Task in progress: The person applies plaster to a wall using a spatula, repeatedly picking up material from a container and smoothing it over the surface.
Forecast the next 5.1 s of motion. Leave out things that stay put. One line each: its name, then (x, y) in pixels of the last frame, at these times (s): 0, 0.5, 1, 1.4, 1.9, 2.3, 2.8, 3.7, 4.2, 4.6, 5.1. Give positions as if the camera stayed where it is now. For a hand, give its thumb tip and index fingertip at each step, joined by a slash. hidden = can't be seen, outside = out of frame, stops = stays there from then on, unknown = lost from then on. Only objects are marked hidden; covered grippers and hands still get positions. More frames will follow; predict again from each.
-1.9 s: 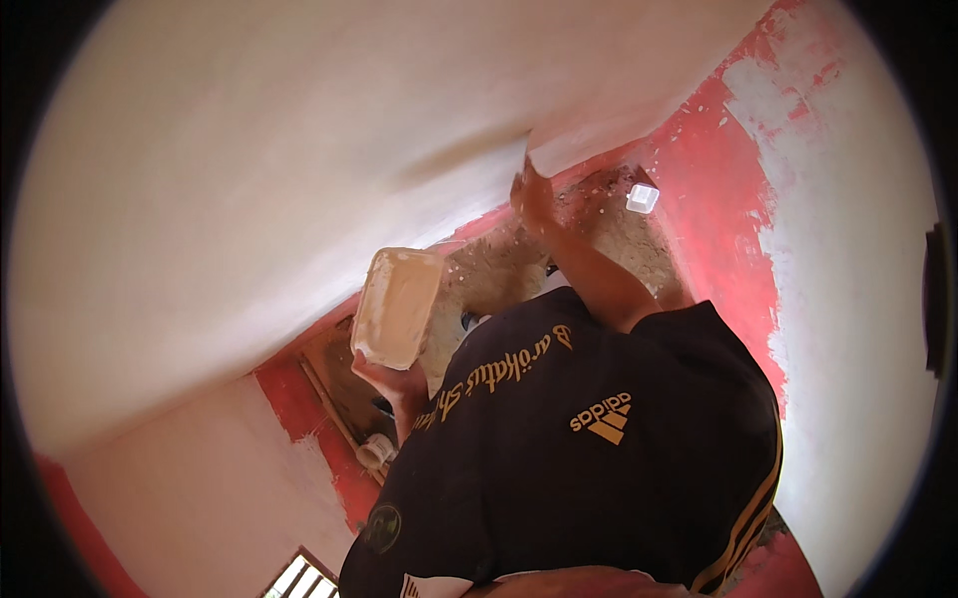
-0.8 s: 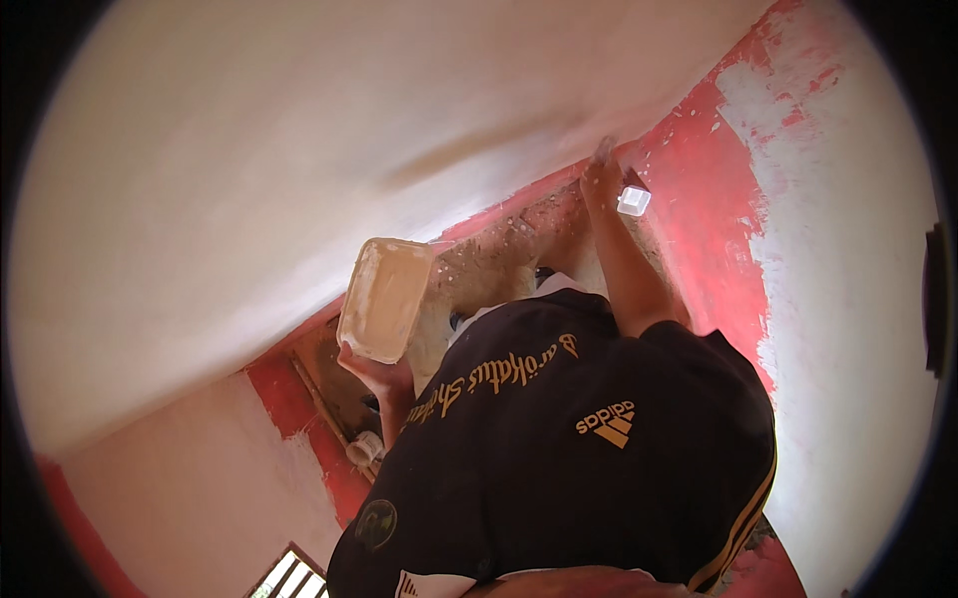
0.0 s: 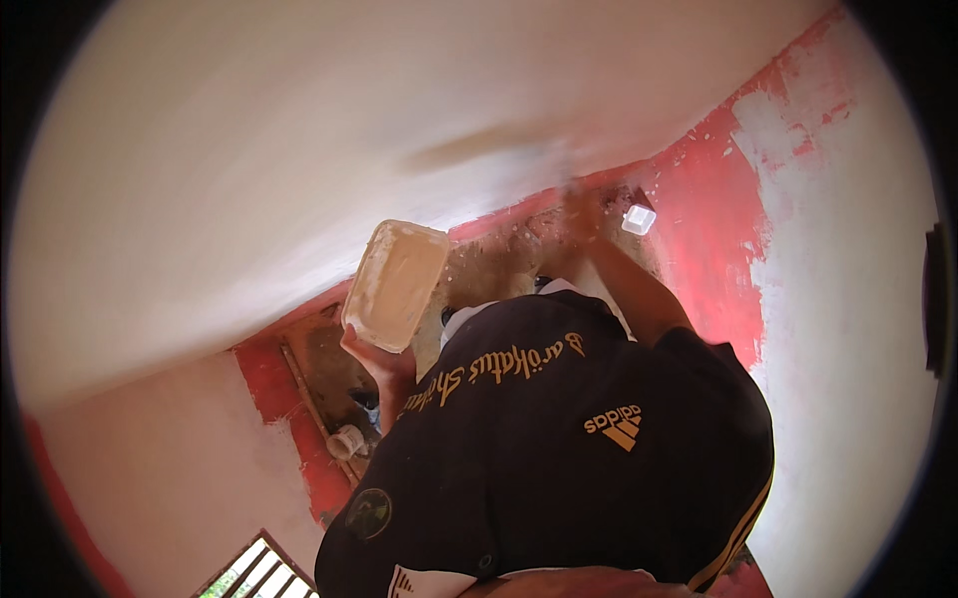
plastic plaster container: (397, 284) (390, 286) (380, 287) (399, 279) (456, 266) (494, 267) (512, 266) (536, 249) (527, 220) (485, 244) (429, 309)
flat red plaster spatula: (573, 196) (559, 207) (544, 173) (521, 205) (523, 232) (487, 264) (531, 293) (554, 205) (581, 178) (657, 114) (603, 132)
left hand: (365, 319)/(360, 292) (335, 315)/(352, 285) (328, 296)/(347, 277) (344, 287)/(362, 270) (388, 253)/(417, 228) (434, 242)/(471, 218) (441, 251)/(472, 228) (462, 240)/(498, 219) (475, 236)/(495, 221) (436, 274)/(455, 252) (398, 343)/(411, 319)
right hand: (563, 181)/(568, 169) (566, 210)/(569, 204) (525, 187)/(527, 176) (530, 227)/(533, 216) (554, 239)/(549, 225) (519, 273)/(496, 269) (539, 295)/(522, 280) (570, 192)/(561, 173) (618, 190)/(610, 173) (649, 112)/(659, 101) (599, 142)/(616, 116)

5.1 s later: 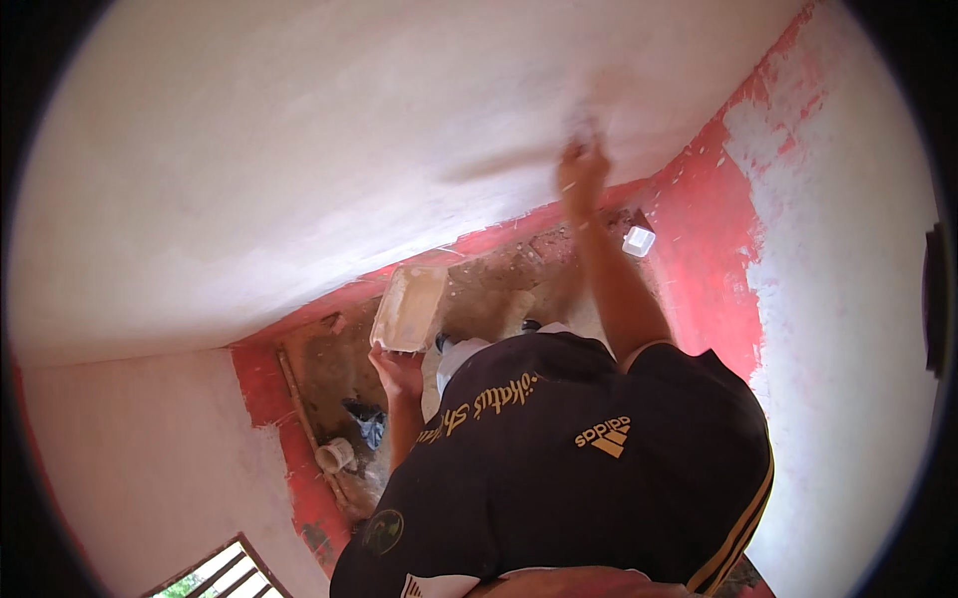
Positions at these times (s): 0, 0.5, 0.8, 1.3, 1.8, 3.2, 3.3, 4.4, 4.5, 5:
plastic plaster container: (410, 308) (410, 298) (407, 303) (405, 308) (407, 317) (411, 312) (411, 314) (404, 316) (402, 319) (395, 324)
flat red plaster spatula: (582, 127) (525, 142) (560, 105) (559, 110) (589, 105) (460, 181) (453, 192) (576, 189) (634, 171) (618, 186)
left hand: (376, 338)/(392, 317) (371, 330)/(386, 308) (370, 333)/(387, 312) (366, 336)/(383, 316) (371, 350)/(386, 331) (373, 342)/(390, 320) (371, 342)/(388, 320) (363, 337)/(372, 318) (360, 339)/(369, 320) (354, 343)/(365, 325)
right hand: (579, 137)/(595, 111) (527, 159)/(531, 130) (544, 122)/(562, 95) (545, 117)/(560, 92) (574, 104)/(599, 87) (472, 200)/(471, 195) (489, 197)/(490, 192) (580, 205)/(585, 185) (625, 189)/(631, 171) (615, 206)/(616, 195)

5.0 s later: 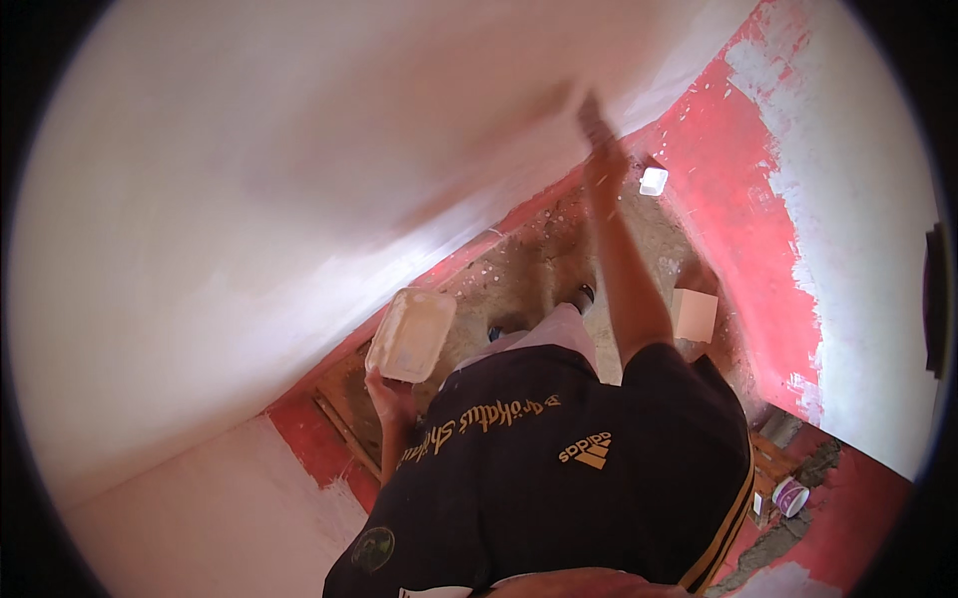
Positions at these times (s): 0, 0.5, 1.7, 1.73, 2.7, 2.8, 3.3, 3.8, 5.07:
plastic plaster container: (412, 335) (411, 337) (432, 305) (433, 303) (395, 342) (394, 346) (373, 375) (377, 410) (297, 482)
flat red plaster spatula: (594, 120) (554, 139) (640, 80) (648, 74) (445, 238) (463, 246) (375, 352) (349, 404) (279, 492)
left hand: (374, 365)/(382, 344) (372, 366)/(384, 345) (392, 341)/(401, 319) (393, 340)/(402, 318) (359, 375)/(368, 349) (355, 376)/(363, 352) (327, 389)/(341, 360) (333, 422)/(344, 393) (268, 486)/(271, 464)
right hand: (599, 141)/(596, 130) (569, 157)/(567, 131) (621, 113)/(622, 91) (624, 102)/(625, 80) (465, 247)/(464, 225) (483, 255)/(484, 239) (393, 353)/(376, 331) (362, 390)/(328, 396) (279, 483)/(262, 489)

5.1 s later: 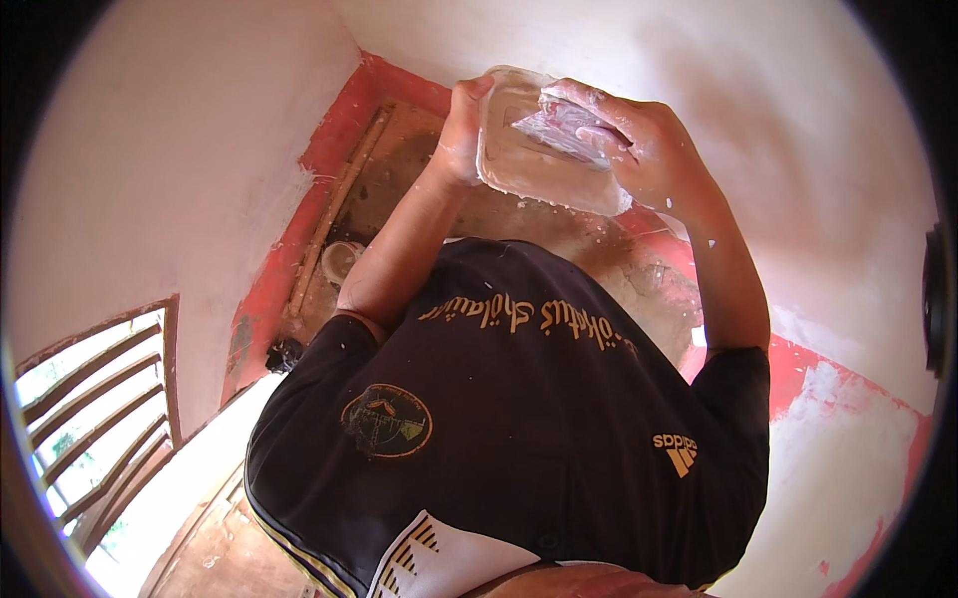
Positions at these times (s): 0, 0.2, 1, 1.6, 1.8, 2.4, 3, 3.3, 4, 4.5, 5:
plastic plaster container: (542, 147) (524, 139) (502, 142) (510, 149) (511, 147) (510, 143) (521, 146) (539, 139) (579, 150) (579, 132) (585, 112)
flat red plaster spatula: (563, 129) (546, 121) (516, 125) (520, 128) (520, 131) (524, 131) (573, 92) (602, 100) (650, 141) (649, 146) (658, 126)
left hand: (483, 75)/(539, 82) (463, 69)/(519, 75) (431, 77)/(487, 79) (455, 78)/(499, 85) (462, 76)/(504, 86) (455, 83)/(501, 90) (459, 90)/(502, 96) (480, 95)/(517, 96) (539, 119)/(560, 117) (543, 101)/(560, 106) (550, 80)/(563, 90)
right hand: (600, 134)/(558, 86) (574, 125)/(538, 82) (536, 126)/(503, 91) (537, 133)/(515, 101) (540, 131)/(517, 94) (542, 121)/(521, 80) (599, 82)/(597, 53) (633, 100)/(635, 73) (669, 157)/(672, 145) (657, 165)/(663, 161) (669, 152)/(673, 149)

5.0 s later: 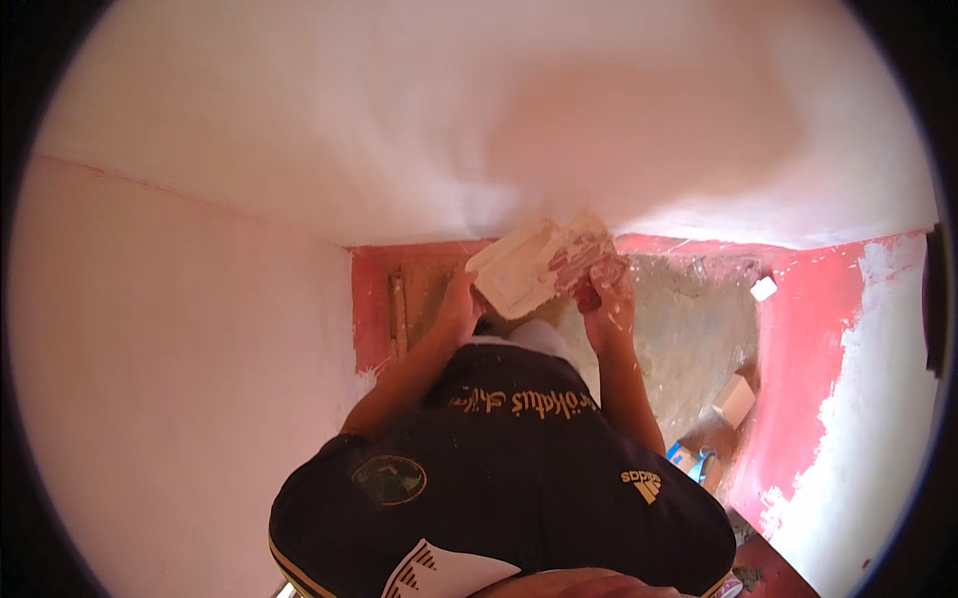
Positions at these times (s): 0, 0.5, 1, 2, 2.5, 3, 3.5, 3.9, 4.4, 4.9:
plastic plaster container: (519, 268) (506, 287) (436, 290) (353, 296) (346, 293) (340, 290) (328, 286) (318, 287) (323, 288) (332, 284)
flat red plaster spatula: (578, 250) (579, 271) (612, 213) (576, 225) (545, 228) (522, 250) (493, 260) (451, 236) (476, 225) (486, 218)
left hand: (475, 268)/(493, 255) (463, 290)/(477, 277) (394, 302)/(412, 288) (319, 304)/(337, 294) (312, 300)/(329, 289) (307, 297)/(324, 287) (297, 293)/(313, 283) (288, 294)/(304, 286) (294, 290)/(310, 281) (300, 284)/(320, 275)
right hand: (599, 270)/(602, 260) (600, 285)/(599, 278) (599, 224)/(605, 216) (564, 235)/(570, 224) (534, 239)/(545, 230) (531, 246)/(550, 239) (497, 250)/(508, 245) (469, 236)/(476, 233) (494, 229)/(498, 226) (496, 225)/(502, 220)

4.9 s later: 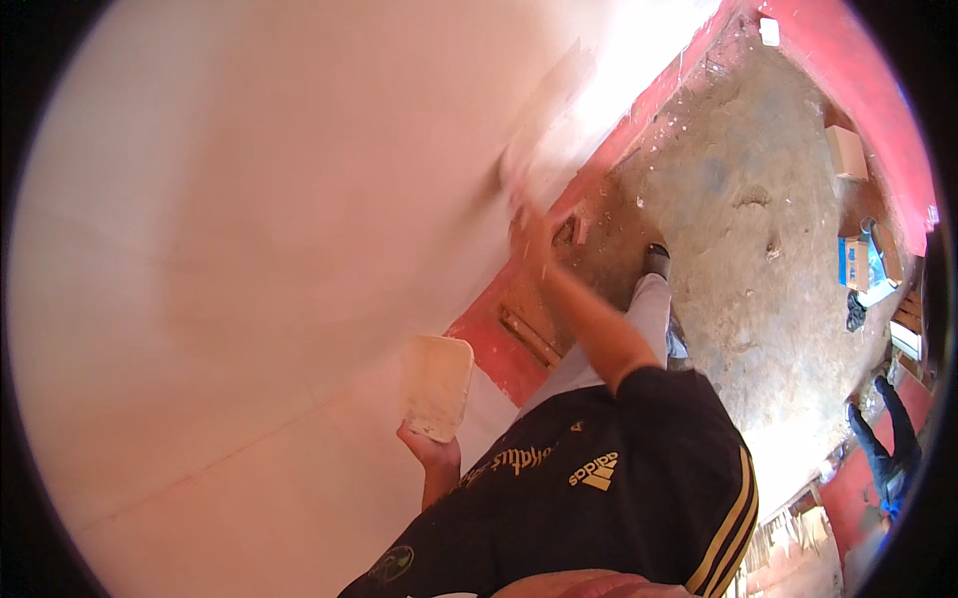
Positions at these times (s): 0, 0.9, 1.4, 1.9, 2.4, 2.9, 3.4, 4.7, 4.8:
plastic plaster container: (436, 387) (433, 388) (431, 381) (440, 377) (441, 381) (444, 372) (461, 367) (580, 192) (584, 189)
flat red plaster spatula: (516, 185) (631, 98) (615, 94) (605, 93) (613, 77) (606, 55) (613, 54) (657, 133) (659, 130)
left hand: (404, 415)/(416, 389) (400, 413)/(413, 390) (396, 408)/(410, 384) (400, 402)/(415, 376) (405, 410)/(418, 385) (408, 403)/(422, 374) (422, 400)/(437, 371) (500, 243)/(518, 193) (504, 242)/(521, 191)
right hand: (531, 181)/(532, 172) (605, 128)/(603, 121) (597, 129)/(599, 113) (588, 130)/(588, 123) (598, 118)/(596, 113) (600, 95)/(596, 84) (614, 89)/(608, 88) (709, 135)/(703, 131) (708, 131)/(703, 127)

